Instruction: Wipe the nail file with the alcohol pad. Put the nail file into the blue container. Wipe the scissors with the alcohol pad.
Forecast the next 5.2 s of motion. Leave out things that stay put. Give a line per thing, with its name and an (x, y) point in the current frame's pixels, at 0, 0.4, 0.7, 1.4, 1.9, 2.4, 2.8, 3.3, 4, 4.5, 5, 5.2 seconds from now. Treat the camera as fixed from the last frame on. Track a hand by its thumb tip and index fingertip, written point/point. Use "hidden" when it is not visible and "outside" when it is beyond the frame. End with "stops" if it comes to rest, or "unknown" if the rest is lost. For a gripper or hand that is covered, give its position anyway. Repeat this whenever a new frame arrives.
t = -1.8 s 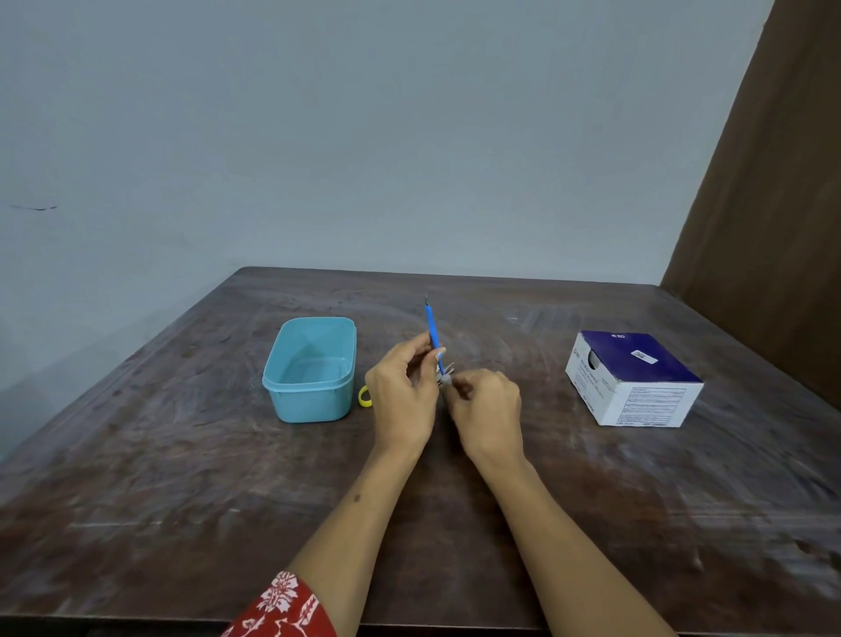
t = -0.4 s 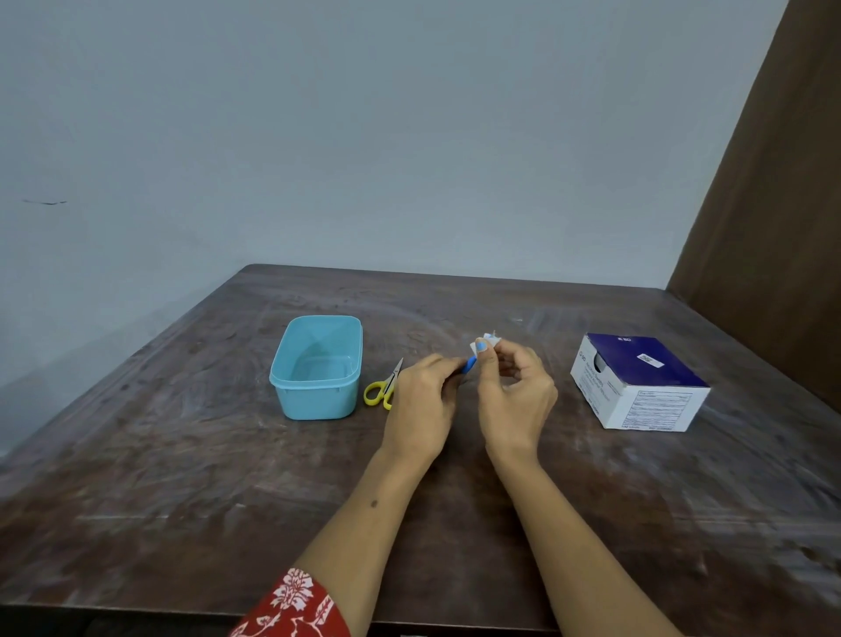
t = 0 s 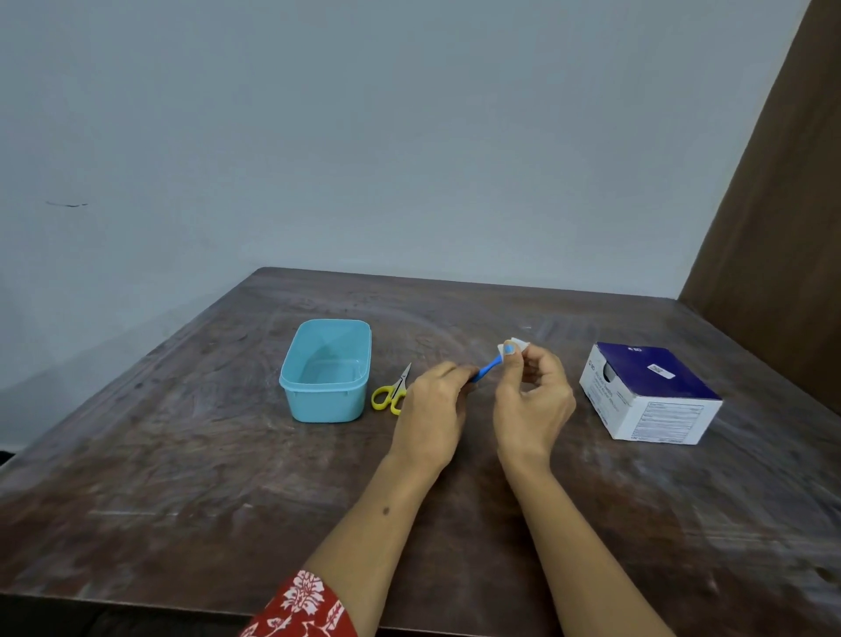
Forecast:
slim blue nail file tool: (486, 369) (453, 326) (352, 319) hidden hidden hidden hidden hidden hidden hidden hidden hidden
small white alcohol pad: (511, 348) (534, 359) (519, 360) (508, 361) (507, 360) (504, 359) (506, 362) (474, 358) (481, 353) (471, 359) (473, 361) (484, 352)
small yellow-handled scissors: (396, 390) (396, 390) (396, 390) (396, 390) (396, 390) (414, 373) (428, 360) (443, 345) (462, 359) (467, 370) (474, 384) (482, 391)
left hand: (466, 382)/(479, 361) (440, 340)/(447, 325) (344, 336)/(345, 328) (349, 364)/(324, 349) (405, 332)/(394, 335) (411, 388)/(410, 375) (418, 404)/(411, 381) (457, 368)/(439, 361) (463, 384)/(456, 362) (468, 394)/(467, 377) (475, 394)/(479, 383) (482, 405)/(483, 390)
right hand: (510, 345)/(511, 347) (539, 354)/(534, 359) (525, 354)/(524, 359) (512, 356)/(512, 361) (510, 355)/(514, 355) (507, 353)/(509, 353) (510, 360)/(511, 347) (470, 360)/(476, 351) (481, 357)/(479, 349) (472, 363)/(477, 349) (473, 359)/(479, 351) (483, 351)/(494, 345)

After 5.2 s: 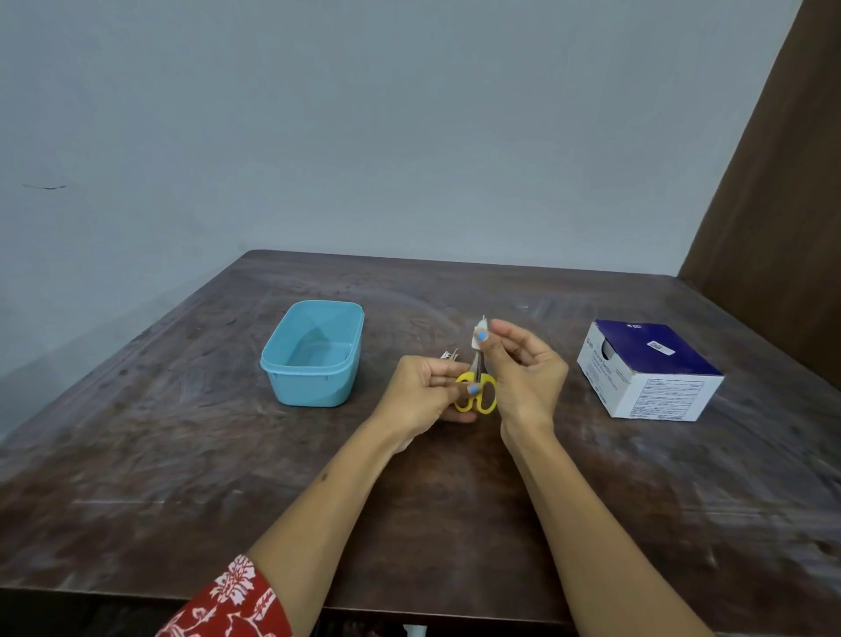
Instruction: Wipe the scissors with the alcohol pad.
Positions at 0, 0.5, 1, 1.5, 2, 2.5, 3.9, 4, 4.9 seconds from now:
small white alcohol pad: (480, 332) (478, 333) (462, 338) (476, 334) (489, 329) (463, 340) (467, 354) (464, 356) (451, 341)
small yellow-handled scissors: (477, 372) (476, 373) (463, 359) (474, 369) (481, 381) (459, 353) (450, 330) stops
left hand: (478, 387)/(479, 372) (475, 386)/(476, 370) (460, 372)/(461, 354) (472, 382)/(475, 366) (479, 394)/(483, 379) (456, 364)/(460, 347) (439, 341)/(452, 333) (437, 341)/(451, 334) (441, 340)/(456, 340)
right hand: (479, 332)/(490, 325) (476, 332)/(483, 326) (461, 335)/(456, 343) (478, 331)/(473, 336) (492, 326)/(488, 330) (469, 342)/(469, 337) (476, 355)/(469, 335) (471, 357)/(468, 341) (464, 351)/(452, 337)

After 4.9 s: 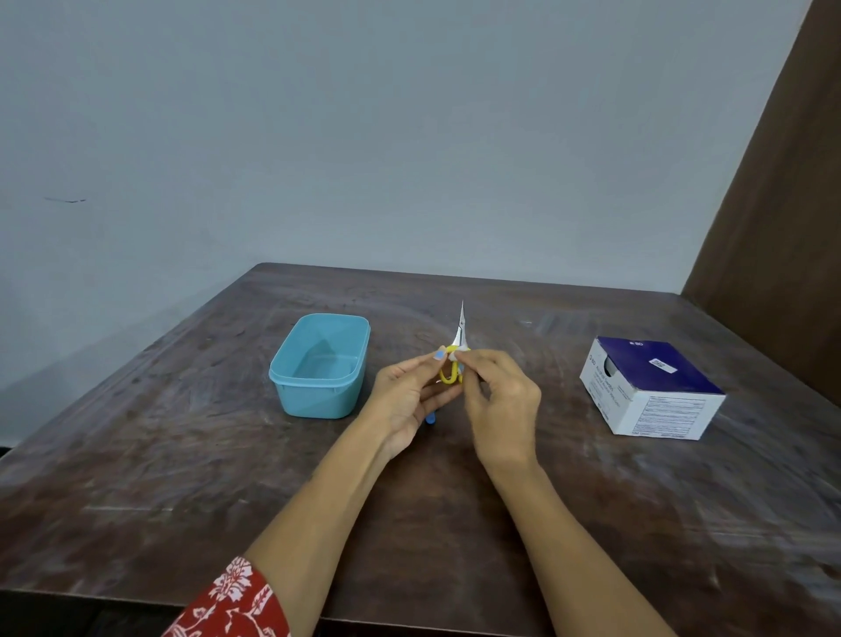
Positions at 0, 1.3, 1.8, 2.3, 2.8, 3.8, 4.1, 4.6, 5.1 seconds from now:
small white alcohol pad: (455, 355) (454, 362) (452, 370) (453, 361) (449, 365) (463, 364) (457, 368) (487, 351) (466, 359)
small yellow-handled scissors: (459, 345) (467, 359) (452, 350) (460, 348) (454, 344) (445, 334) (438, 333) (460, 349) (459, 353)
left hand: (444, 354)/(459, 354) (458, 370)/(471, 361) (440, 358)/(454, 347) (447, 362)/(462, 351) (443, 358)/(455, 347) (445, 358)/(442, 345) (433, 354)/(435, 341) (451, 363)/(449, 355) (454, 367)/(456, 355)
right hand: (467, 365)/(455, 351) (472, 362)/(455, 351) (465, 373)/(445, 357) (467, 364)/(456, 354) (461, 370)/(449, 357) (466, 358)/(464, 344) (458, 365)/(463, 353) (491, 357)/(494, 342) (475, 361)/(467, 346)

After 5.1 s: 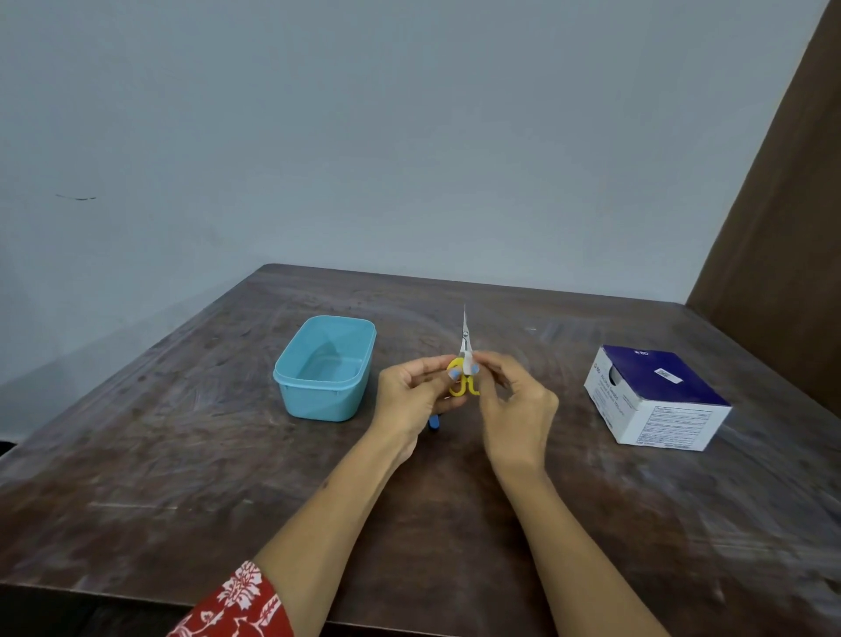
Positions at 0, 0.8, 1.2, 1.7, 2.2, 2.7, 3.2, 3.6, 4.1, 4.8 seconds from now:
small white alcohol pad: (472, 365) (500, 350) (501, 352) (516, 351) (508, 349) (476, 370) (476, 367) (477, 370) (473, 383) (478, 375)
small yellow-handled scissors: (465, 359) (491, 391) (491, 394) (498, 404) (474, 378) (464, 362) (464, 359) (466, 361) (459, 354) (463, 352)
left hand: (459, 373)/(462, 361) (478, 398)/(484, 389) (478, 403)/(485, 392) (483, 414)/(487, 405) (461, 387)/(463, 378) (453, 374)/(455, 364) (453, 372)/(454, 361) stops
right hand: (481, 368)/(474, 352) (500, 355)/(507, 349) (499, 354)/(508, 352) (517, 351)/(527, 347) (515, 354)/(516, 342) (484, 374)/(475, 358) (486, 370)/(479, 356) (486, 371)/(481, 360) (478, 379)/(473, 370) (486, 371)/(483, 361)

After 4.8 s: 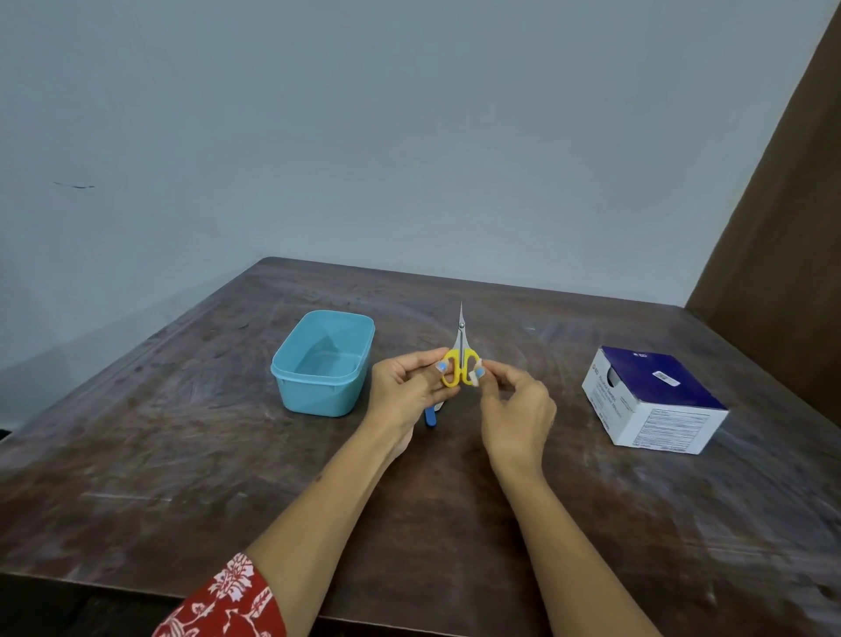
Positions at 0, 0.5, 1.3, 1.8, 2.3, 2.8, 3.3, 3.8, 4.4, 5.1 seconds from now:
small white alcohol pad: (476, 373) (484, 360) (457, 372) (464, 363) (459, 372) (463, 366) (453, 375) (456, 371) (462, 367) (472, 362)
small yellow-handled scissors: (461, 349) (457, 348) (462, 353) (472, 360) (457, 352) (464, 355) (458, 348) (457, 348) (463, 353) (471, 364)
left hand: (449, 367)/(452, 354) (445, 363)/(450, 351) (449, 370)/(457, 357) (459, 378)/(468, 366) (449, 369)/(454, 357) (453, 372)/(457, 360) (446, 366)/(450, 354) (447, 366)/(454, 353) (451, 370)/(458, 357) (459, 377)/(467, 366)
right hand: (484, 369)/(482, 359) (490, 359)/(486, 346) (463, 372)/(462, 373) (469, 367)/(466, 360) (472, 376)/(460, 367) (469, 376)/(466, 363) (459, 381)/(457, 374) (461, 376)/(460, 369) (467, 374)/(463, 362) (478, 368)/(476, 356)

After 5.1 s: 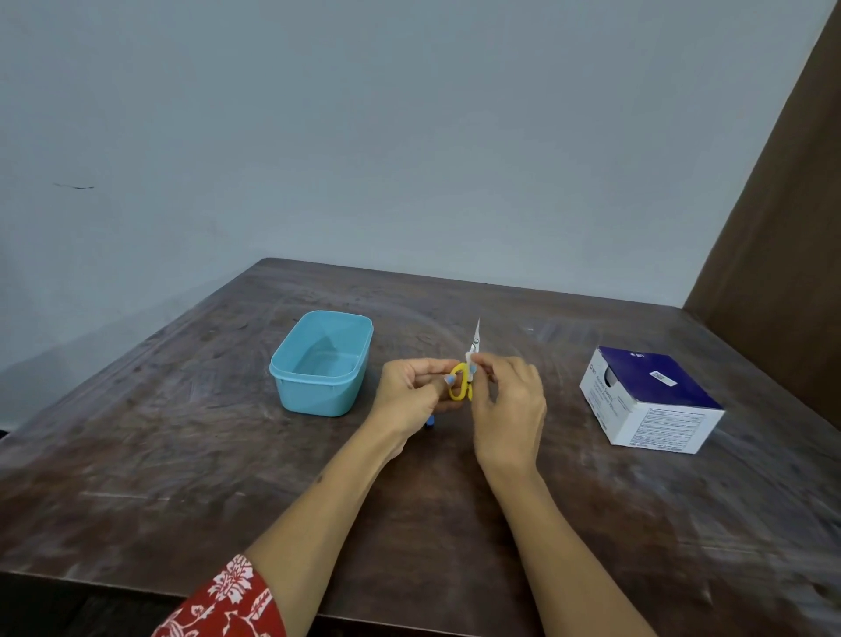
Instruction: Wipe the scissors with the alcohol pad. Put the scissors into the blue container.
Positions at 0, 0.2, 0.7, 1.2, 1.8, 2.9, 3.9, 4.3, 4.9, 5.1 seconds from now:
small white alcohol pad: (470, 363) (477, 360) (483, 359) (492, 354) (502, 351) (469, 378) (465, 376) (463, 376) (471, 368) (482, 365)
small yellow-handled scissors: (469, 365) (473, 370) (480, 375) (480, 383) (482, 391) (460, 349) (327, 329) (340, 345) (337, 363) (336, 369)
left hand: (457, 378)/(465, 367) (460, 383)/(469, 371) (459, 385)/(471, 377) (455, 392)/(468, 378) (455, 398)/(469, 381) (443, 365)/(447, 350) (303, 325)/(308, 329) (318, 351)/(311, 342) (340, 317)/(351, 315) (407, 361)/(409, 365)
right hand: (477, 369)/(474, 357) (481, 368)/(482, 352) (491, 356)/(489, 351) (501, 355)/(496, 355) (510, 353)/(509, 349) (473, 371)/(474, 370) (469, 370)/(470, 375) (466, 370)/(466, 377) (477, 366)/(475, 368) (488, 363)/(487, 366)

